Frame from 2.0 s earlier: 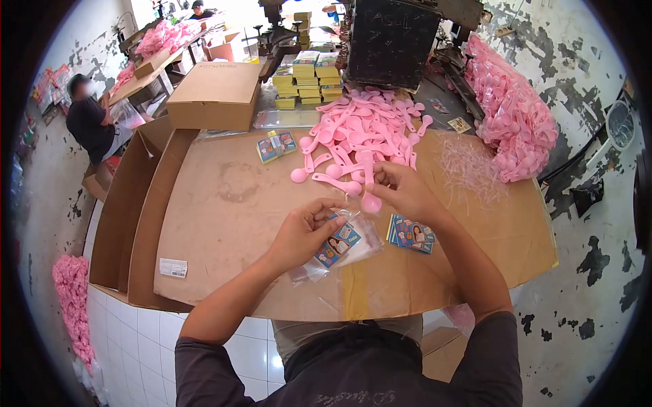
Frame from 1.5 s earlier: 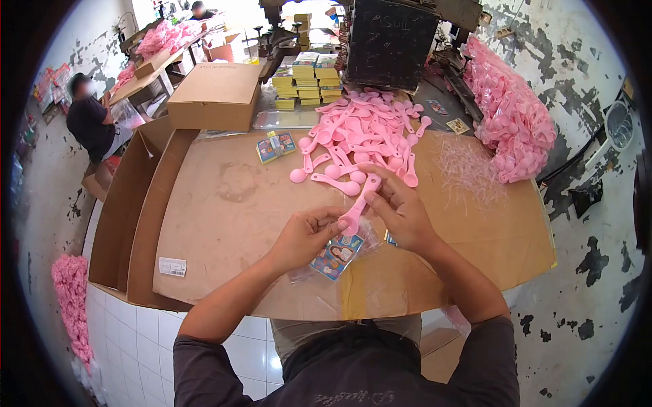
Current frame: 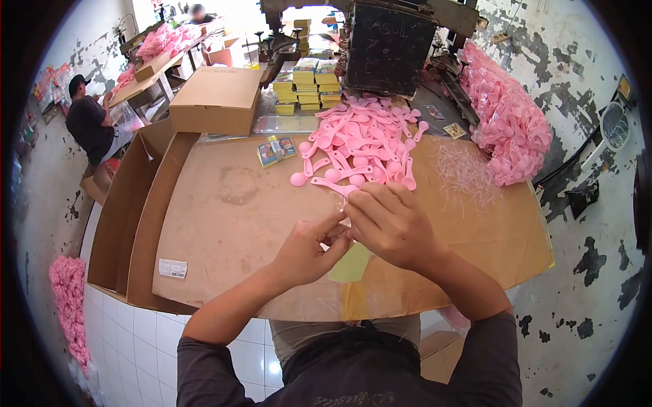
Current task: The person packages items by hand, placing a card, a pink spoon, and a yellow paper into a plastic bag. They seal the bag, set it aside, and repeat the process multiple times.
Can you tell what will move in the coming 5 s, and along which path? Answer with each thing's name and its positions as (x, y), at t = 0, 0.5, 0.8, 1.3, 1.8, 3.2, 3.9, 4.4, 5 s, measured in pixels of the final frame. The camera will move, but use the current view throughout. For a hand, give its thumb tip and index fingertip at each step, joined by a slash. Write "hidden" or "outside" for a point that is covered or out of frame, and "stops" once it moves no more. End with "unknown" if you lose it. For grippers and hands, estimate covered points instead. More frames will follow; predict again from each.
clear plastic bag: (350, 256) (349, 245) (355, 246) (359, 236) (362, 238) (276, 161) hidden hidden hidden
blue card with yellow back: (349, 265) (349, 252) (355, 250) (359, 237) (362, 239) (274, 158) hidden hidden hidden
pink plastic spoon: hidden hidden (357, 272) (355, 259) (362, 264) (300, 187) hidden hidden hidden
clear plastic bag: hidden hidden hidden hidden hidden (332, 249) (337, 245) (337, 237) (334, 248)
blue card with yellow back: (411, 234) (411, 234) (411, 234) (411, 234) (411, 234) (411, 234) (413, 228) (389, 218) (369, 223)
left hand: (346, 236)/(351, 210) (342, 224)/(349, 200) (343, 220)/(346, 191) (343, 217)/(346, 197) (340, 225)/(348, 215) (253, 169)/(259, 160) (333, 236)/(331, 219) (344, 227)/(344, 200) (347, 233)/(339, 192)
right hand: (359, 223)/(357, 208) (475, 168)/(471, 158) (464, 171)/(461, 151) (370, 224)/(361, 209) (379, 215)/(371, 211) (399, 206)/(394, 190) (415, 224)/(415, 212) (389, 220)/(387, 203) (377, 222)/(369, 209)

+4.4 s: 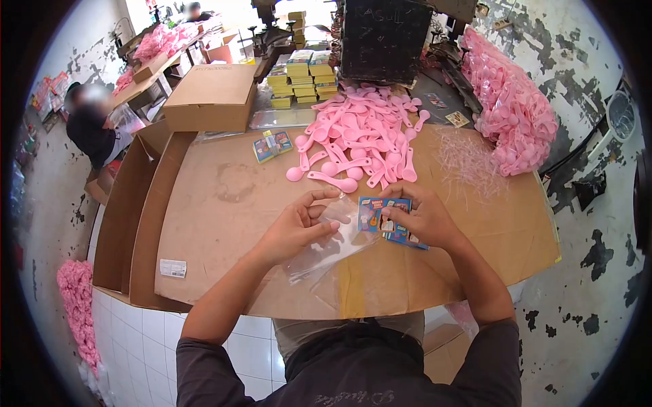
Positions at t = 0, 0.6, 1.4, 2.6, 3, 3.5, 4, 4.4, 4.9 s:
clear plastic bag: (330, 234) (327, 246) (332, 238) (337, 248) (334, 249) (324, 259) (335, 218) (332, 242) (336, 247)
blue card with yellow back: (383, 215) (356, 222) (330, 227) (329, 251) (329, 251) (316, 269) (317, 225) (321, 252) (323, 256)
pink plastic spoon: hidden hidden hidden (357, 200) (331, 253) (320, 262) (340, 211) hidden hidden
left hand: (338, 223)/(339, 195) (342, 230)/(333, 187) (342, 229)/(340, 193) (347, 234)/(352, 214) (346, 233)/(357, 217) (336, 241)/(355, 218) (347, 239)/(346, 193) (335, 225)/(337, 193) (338, 231)/(342, 191)
right hand: (386, 215)/(385, 197) (373, 218)/(363, 205) (352, 227)/(350, 215) (363, 188)/(372, 161) (371, 196)/(361, 183) (358, 229)/(349, 217) (356, 202)/(358, 191) (350, 204)/(346, 192) (378, 164)/(381, 164)

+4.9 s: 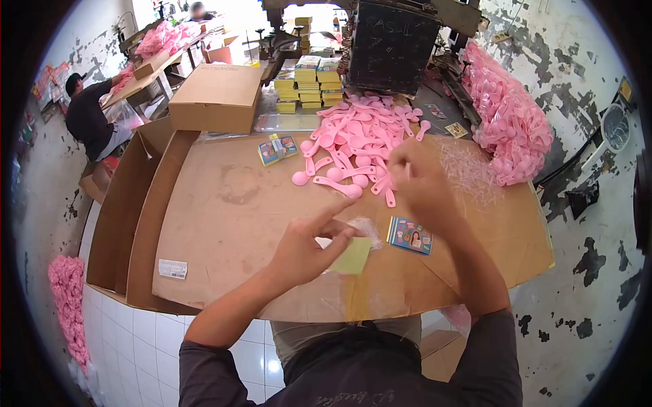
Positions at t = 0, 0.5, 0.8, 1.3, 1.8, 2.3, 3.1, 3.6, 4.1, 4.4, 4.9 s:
clear plastic bag: (350, 249) (357, 242) (360, 243) (365, 241) (369, 246) (365, 239) hidden hidden hidden hidden hidden
blue card with yellow back: (350, 255) (356, 245) (360, 247) (365, 243) (369, 247) (365, 239) hidden hidden hidden hidden hidden
blue card with yellow back: (412, 236) (412, 236) (412, 236) (412, 236) (412, 236) (412, 236) (412, 236) (419, 228) (415, 214) (393, 220) (382, 223)
left hand: (350, 234)/(354, 195) (349, 220)/(353, 200) (352, 223)/(356, 210) (351, 225)/(357, 213) (346, 228)/(357, 222) (347, 228)/(354, 217) (263, 170)/(263, 156) (344, 235)/(340, 223) (338, 223)/(337, 221) (343, 222)/(344, 204) (356, 239)/(354, 210)
right hand: (392, 171)/(394, 171) (476, 170)/(472, 151) (376, 232)/(369, 218) (379, 222)/(373, 218) (386, 223)/(377, 219) (380, 233)/(371, 211) (415, 217)/(415, 202) (421, 225)/(418, 217) (407, 220)/(401, 209) (386, 221)/(383, 208) (385, 222)/(377, 209)

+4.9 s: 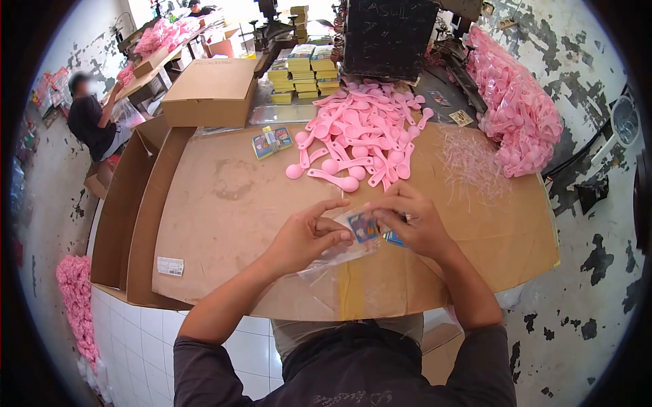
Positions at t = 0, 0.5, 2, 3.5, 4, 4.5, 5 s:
clear plastic bag: (336, 244) (343, 245) (342, 251) (362, 241) (348, 252) (342, 245) (345, 243)
blue card with yellow back: (365, 225) (344, 238) (338, 255) (360, 256) (345, 260) (340, 254) (345, 249)
pink plastic spoon: hidden hidden (366, 220) (355, 234) hidden hidden hidden
left hand: (347, 236)/(347, 205) (343, 233)/(346, 203) (345, 234)/(351, 226) (341, 231)/(355, 210) (338, 234)/(342, 210) (324, 213)/(337, 201) (331, 222)/(334, 192)
right hand: (379, 218)/(371, 204) (365, 227)/(357, 208) (385, 215)/(359, 200) (367, 215)/(364, 203) (347, 233)/(348, 208) (483, 160)/(479, 157) (453, 178)/(455, 158)

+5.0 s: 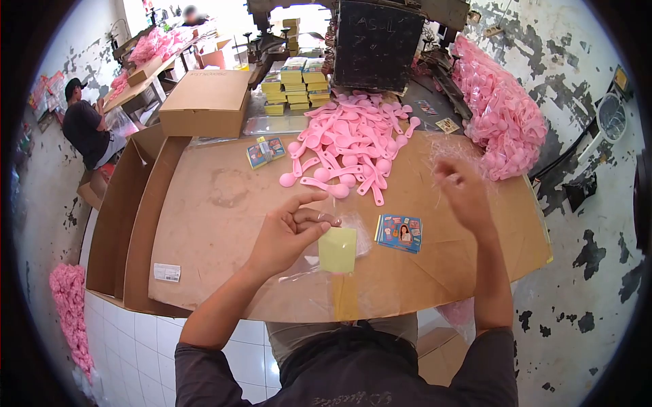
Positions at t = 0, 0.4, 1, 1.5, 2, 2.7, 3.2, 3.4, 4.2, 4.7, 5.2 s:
clear plastic bag: (338, 245) (337, 236) (345, 237) (348, 239) (344, 232) (128, 157) hidden hidden hidden hidden hidden
blue card with yellow back: (338, 249) (337, 238) (345, 239) (348, 240) (344, 232) (128, 161) hidden hidden hidden hidden hidden
clear plastic bag: hidden hidden hidden hidden hidden (320, 247) (330, 245) (325, 244) (325, 254) (327, 258) (331, 254)
blue card with yellow back: (400, 232) (400, 232) (400, 232) (400, 232) (400, 232) (400, 232) (400, 228) (399, 223) (377, 214) (361, 235) (333, 249)
left hand: (324, 224)/(326, 197) (318, 212)/(320, 192) (325, 220)/(331, 209) (324, 220)/(333, 214) (320, 215)/(328, 204) (163, 166)/(169, 149) (324, 234)/(322, 218) (322, 229)/(320, 219) (340, 232)/(341, 236) (344, 240)/(345, 240) (339, 236)/(341, 233)
right hand: (438, 181)/(440, 162) (348, 228)/(341, 212) (363, 216)/(357, 211) (366, 217)/(359, 213) (358, 228)/(349, 203) (404, 213)/(401, 194) (407, 226)/(405, 217) (405, 215)/(402, 208) (385, 209)/(384, 198) (370, 231)/(365, 217) (361, 242)/(355, 234)

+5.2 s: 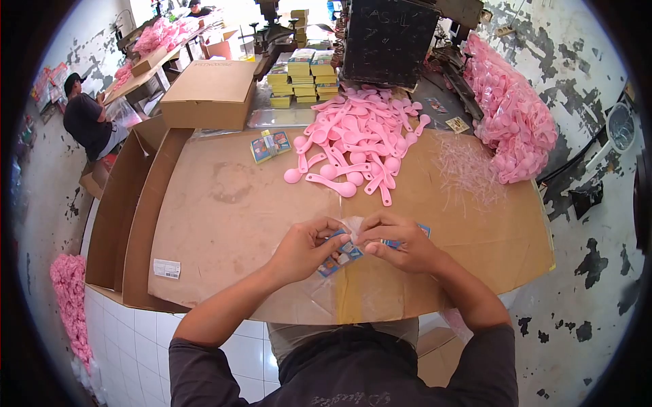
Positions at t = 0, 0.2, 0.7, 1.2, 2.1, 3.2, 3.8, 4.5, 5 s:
clear plastic bag: (336, 256) (339, 255) (338, 248) (338, 253) (334, 254) (348, 236) (339, 266) (335, 254) (344, 247)
blue card with yellow back: (339, 253) (338, 255) (334, 250) (336, 253) (328, 259) hidden (338, 275) (334, 262) (344, 253)
pink plastic spoon: hidden hidden (377, 162) (360, 198) (371, 191) (348, 239) (341, 238) (336, 237) (342, 228)
left hand: (345, 238)/(347, 235) (344, 238)/(346, 234) (342, 231)/(344, 222) (343, 230)/(349, 225) (339, 229)/(345, 220) (340, 245)/(343, 202) (343, 242)/(346, 208) (333, 228)/(339, 202) (334, 222)/(341, 211)
right hand: (368, 246)/(362, 237) (382, 177)/(380, 178) (385, 167)/(385, 156) (361, 193)/(366, 153) (384, 172)/(389, 153) (364, 222)/(364, 215) (356, 222)/(355, 208) (483, 158)/(480, 151) (362, 233)/(356, 211)

